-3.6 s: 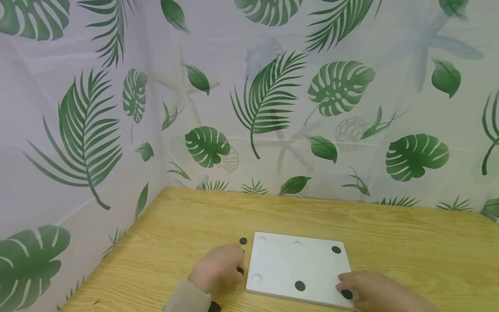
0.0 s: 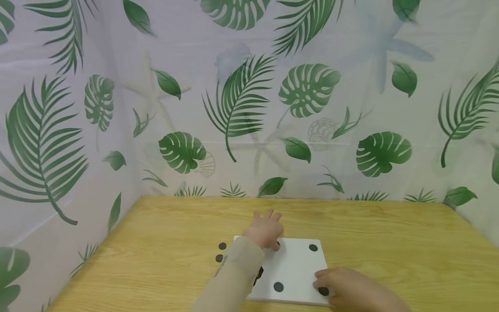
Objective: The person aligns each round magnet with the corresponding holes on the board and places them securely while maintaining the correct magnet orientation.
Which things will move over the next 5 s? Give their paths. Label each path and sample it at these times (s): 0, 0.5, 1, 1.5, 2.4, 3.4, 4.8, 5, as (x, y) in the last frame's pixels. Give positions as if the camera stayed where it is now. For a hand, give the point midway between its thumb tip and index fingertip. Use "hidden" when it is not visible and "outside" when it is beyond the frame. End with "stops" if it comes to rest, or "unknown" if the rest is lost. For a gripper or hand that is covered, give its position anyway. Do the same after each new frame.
left hand: (281, 238) (282, 236) (283, 235) (282, 238) (247, 236) (230, 244) stops

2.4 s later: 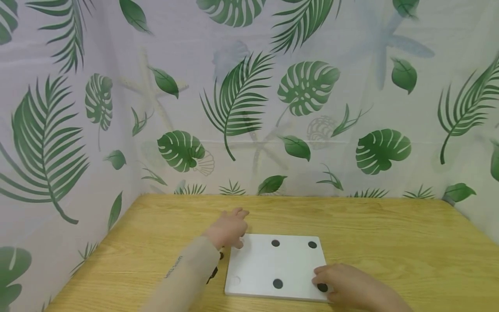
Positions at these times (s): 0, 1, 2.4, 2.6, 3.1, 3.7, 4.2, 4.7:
round black magnet: (222, 245) (222, 245) (226, 245) (225, 245) (227, 255) (231, 268) (238, 280) (236, 283)
left hand: (247, 235) (230, 242) (232, 240) (231, 240) (234, 248) (236, 260) (241, 270) (239, 273)

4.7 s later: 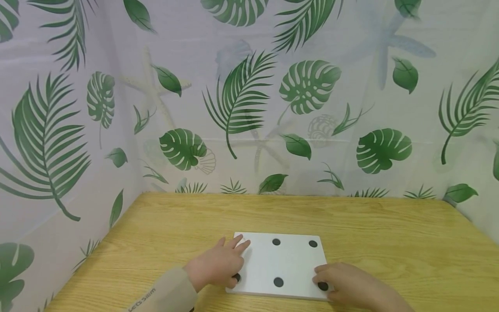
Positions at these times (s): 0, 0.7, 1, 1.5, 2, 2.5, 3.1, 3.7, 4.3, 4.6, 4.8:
round black magnet: (220, 254) (220, 254) (220, 254) (220, 254) (220, 254) (220, 254) (221, 253) (221, 253) (227, 248) (235, 245) (238, 242)
left hand: (239, 268) (241, 268) (241, 268) (241, 268) (236, 259) (228, 250) (229, 249) (229, 247) (233, 241) (240, 238) (244, 236)

